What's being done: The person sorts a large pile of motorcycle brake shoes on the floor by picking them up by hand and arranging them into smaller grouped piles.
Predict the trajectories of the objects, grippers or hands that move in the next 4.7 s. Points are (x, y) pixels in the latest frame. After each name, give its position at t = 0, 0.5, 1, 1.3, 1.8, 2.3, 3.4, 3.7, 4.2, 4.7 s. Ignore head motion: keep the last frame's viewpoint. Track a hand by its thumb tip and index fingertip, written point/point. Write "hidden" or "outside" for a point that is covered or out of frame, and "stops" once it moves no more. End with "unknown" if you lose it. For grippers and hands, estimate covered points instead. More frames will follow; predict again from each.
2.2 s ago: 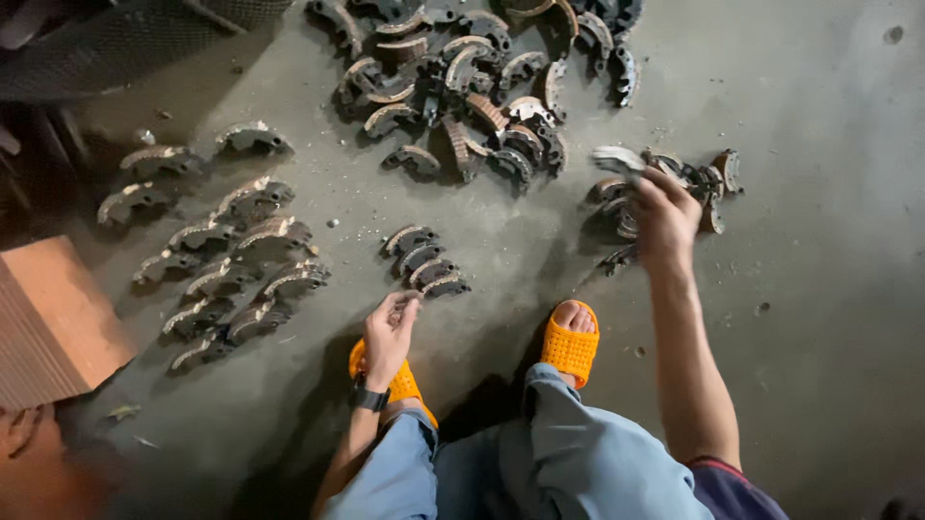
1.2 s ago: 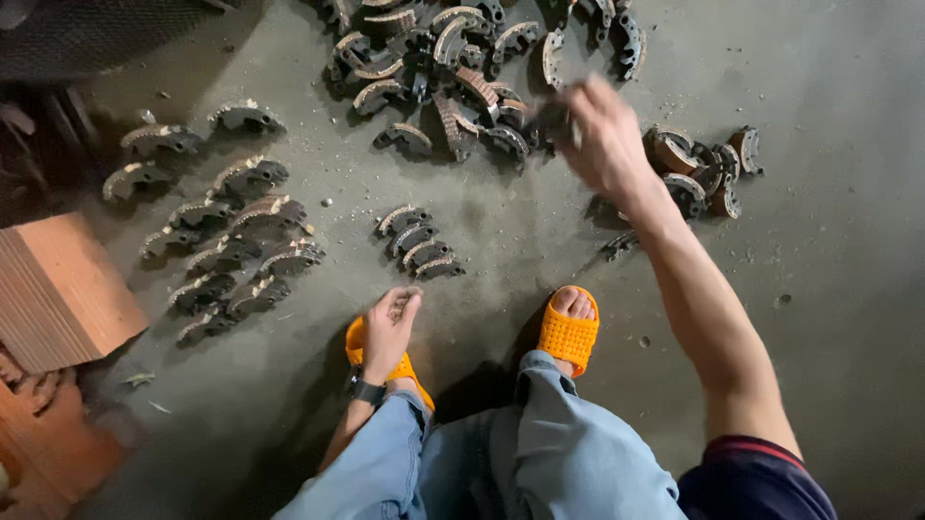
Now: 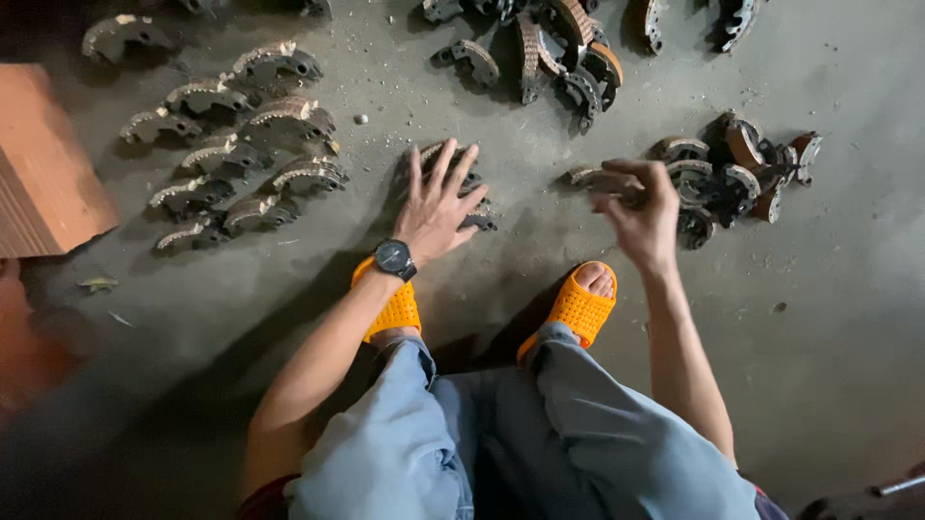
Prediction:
curved dark brake shoe: (616, 182) (482, 212) stops
brake shoe with orange lining: (604, 64) (604, 64) (606, 64) (614, 96) (653, 49) (644, 58) stops
curved dark brake shoe: hidden hidden hidden hidden hidden (576, 99) (485, 194) stops
curved dark brake shoe: hidden hidden hidden hidden hidden hidden hidden (546, 53) (533, 151) (497, 165)
left hand: (473, 223)/(482, 186) (441, 227)/(444, 194) (463, 265)/(460, 251) (455, 271)/(454, 256) (475, 265)/(477, 252) (474, 264)/(475, 252) (478, 267)/(480, 254) (478, 268)/(484, 258) (480, 259)/(482, 251) (470, 255)/(472, 249)
right hand: (591, 198)/(605, 164) (491, 222)/(488, 200) (610, 83)/(616, 69) (625, 109)/(621, 106) (577, 36)/(605, 7) (589, 102)/(591, 91) (612, 90)/(632, 68) (542, 87)/(564, 26) (527, 165)/(548, 154) (516, 167)/(510, 153)

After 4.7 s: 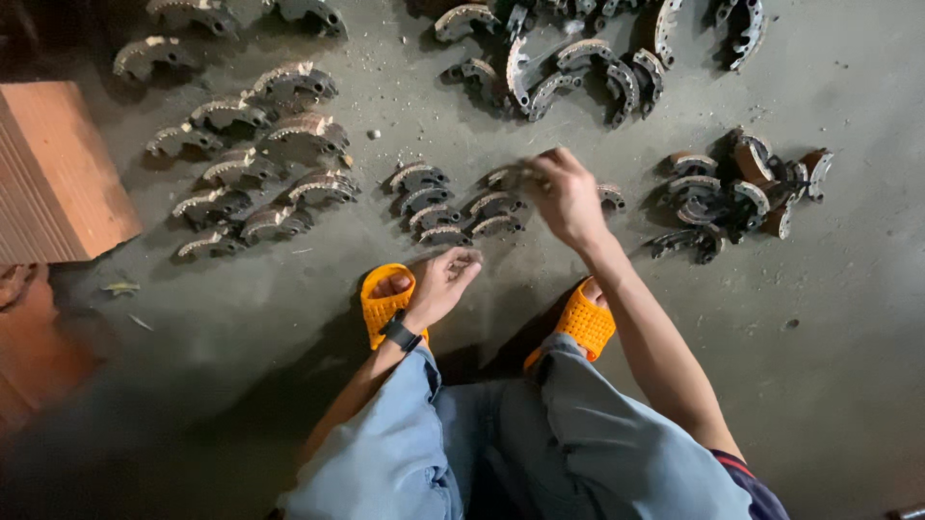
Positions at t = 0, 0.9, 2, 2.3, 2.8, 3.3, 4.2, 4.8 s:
curved dark brake shoe: (507, 178) (489, 188) stops
curved dark brake shoe: (552, 91) (551, 105) (481, 159) stops
curved grey brake shoe: hidden hidden hidden hidden outside (587, 3) hidden hidden
small grey brake shoe: hidden hidden hidden hidden hidden hidden outside (594, 183)
left hand: (479, 266)/(481, 259) (259, 439)/(226, 358) (438, 490)/(439, 423) (393, 411)/(372, 364) (452, 273)/(460, 256) (492, 274)/(498, 261) (486, 271)/(492, 261) (499, 268)/(497, 259)
right hand: (526, 180)/(520, 167) (577, 118)/(568, 103) (488, 171)/(483, 148) (597, 29)/outside outside (596, 32)/(610, 11) outside (593, 219)/(605, 166)

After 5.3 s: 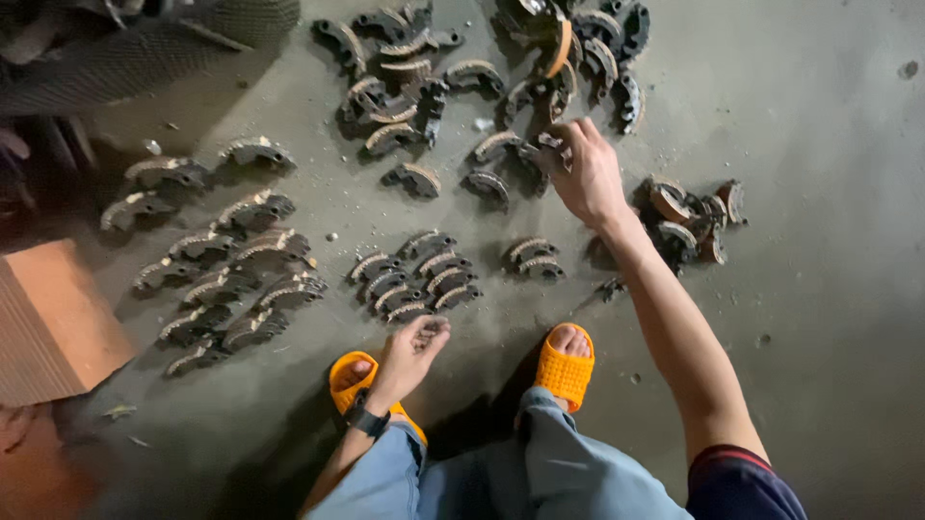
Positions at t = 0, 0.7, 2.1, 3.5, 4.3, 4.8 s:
small grey brake shoe: hidden (463, 114) (524, 230) stops
curved dark brake shoe: hidden hidden hidden (453, 83) (357, 236) (360, 250)
left hand: (445, 334)/(445, 324) (444, 326)/(446, 320) (446, 342)/(443, 332) (444, 347)/(443, 341) (433, 347)/(431, 342) (437, 336)/(435, 335)
right hand: (538, 147)/(547, 131) (454, 125)/(454, 87) (522, 223)/(523, 210) (444, 97)/(462, 55) (361, 248)/(358, 239) (351, 212)/(346, 213)

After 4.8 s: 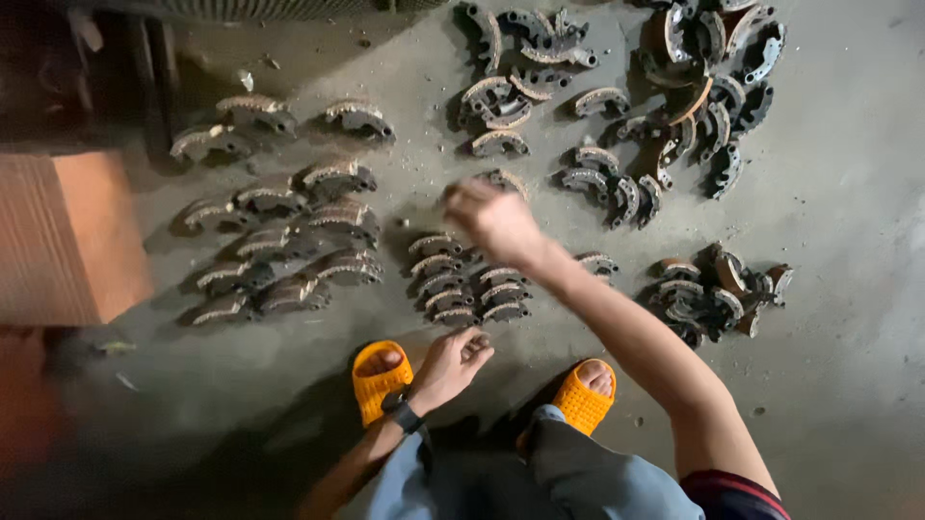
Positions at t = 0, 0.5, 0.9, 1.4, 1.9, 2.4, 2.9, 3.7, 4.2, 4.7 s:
curved dark brake shoe: (538, 82) (545, 81) (552, 79) (543, 149) (494, 241) stops
brake shoe with tan lining: (503, 181) (503, 181) (503, 181) (503, 181) (504, 181) (577, 98) hidden hidden hidden hidden
curved dark brake shoe: hidden hidden hidden hidden hidden hidden (547, 128) (495, 219) stops
curved dark brake shoe: hidden hidden hidden hidden hidden hidden hidden (531, 26) (474, 189) (439, 226)

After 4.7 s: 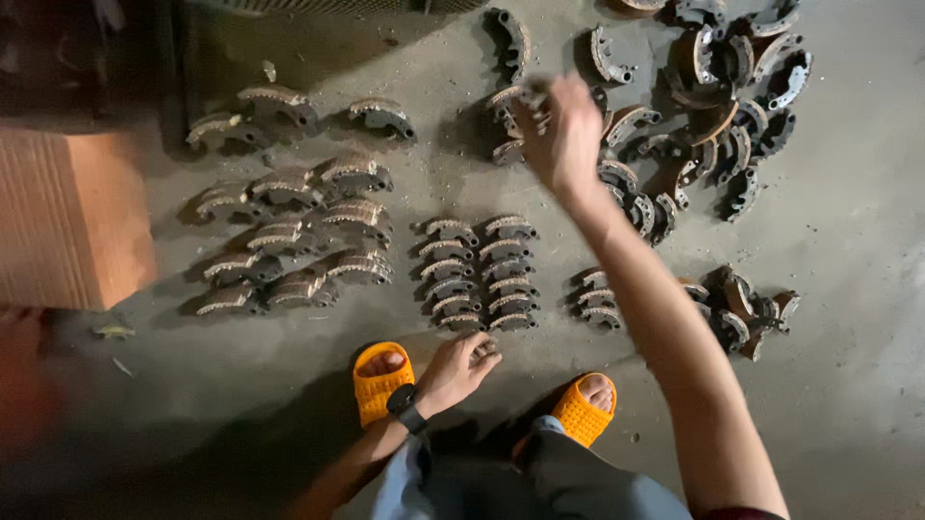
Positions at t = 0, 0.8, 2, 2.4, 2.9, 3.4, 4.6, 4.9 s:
curved grey brake shoe: (532, 107) (588, 322) (539, 348) (570, 323) stops
curved grey brake shoe: (512, 40) (512, 40) (512, 40) (512, 40) (512, 40) (649, 75) (561, 304) (561, 304)
left hand: (499, 354)/(493, 348) (531, 326)/(539, 325) (537, 349)/(535, 350) (534, 385)/(526, 371) (533, 351)/(530, 346) (518, 348)/(522, 350) (522, 348)/(519, 348) (516, 340)/(520, 343)
right hand: (510, 105)/(528, 102) (582, 338)/(598, 292) (572, 350)/(593, 311) (573, 330)/(577, 319) (614, 233)/(628, 216) (640, 66)/(652, 36) (612, 241)/(623, 199) (681, 66)/(675, 45)

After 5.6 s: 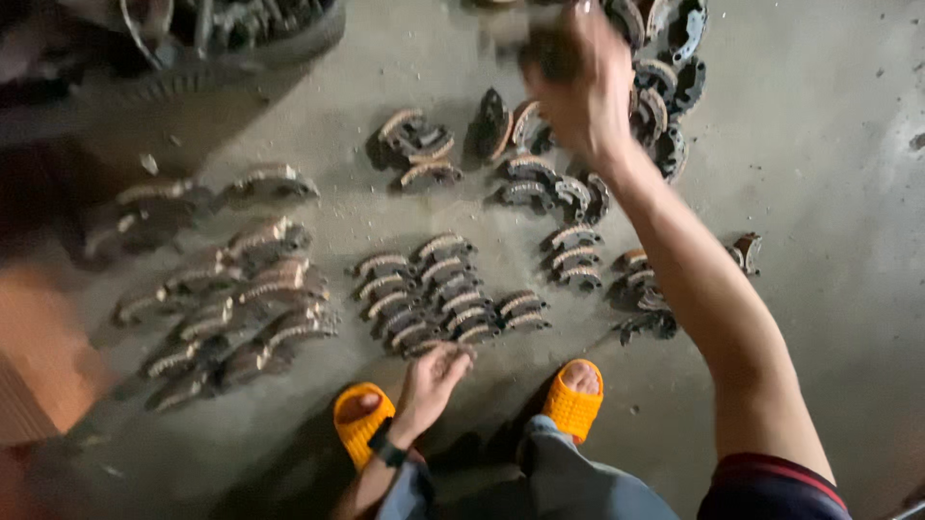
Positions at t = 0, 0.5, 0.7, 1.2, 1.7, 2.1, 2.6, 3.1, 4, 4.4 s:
curved dark brake shoe: (543, 49) (511, 283) stops
left hand: (465, 361)/(473, 355) (497, 379)/(493, 374) (485, 381)/(484, 373) (464, 383)/(470, 377) (465, 379)/(468, 375) (469, 379)/(472, 377) (454, 380)/(458, 376) (440, 376)/(448, 370) (432, 406)/(436, 399) (390, 445)/(395, 418)
right hand: (539, 50)/(542, 34) (538, 280)/(534, 273) (607, 207)/(602, 203) (571, 197)/(580, 181) (532, 203)/(548, 151) (519, 176)/(514, 134) (402, 168)/(367, 141) (618, 56)/(659, 44) (594, 198)/(636, 160) (579, 126)/(596, 127)

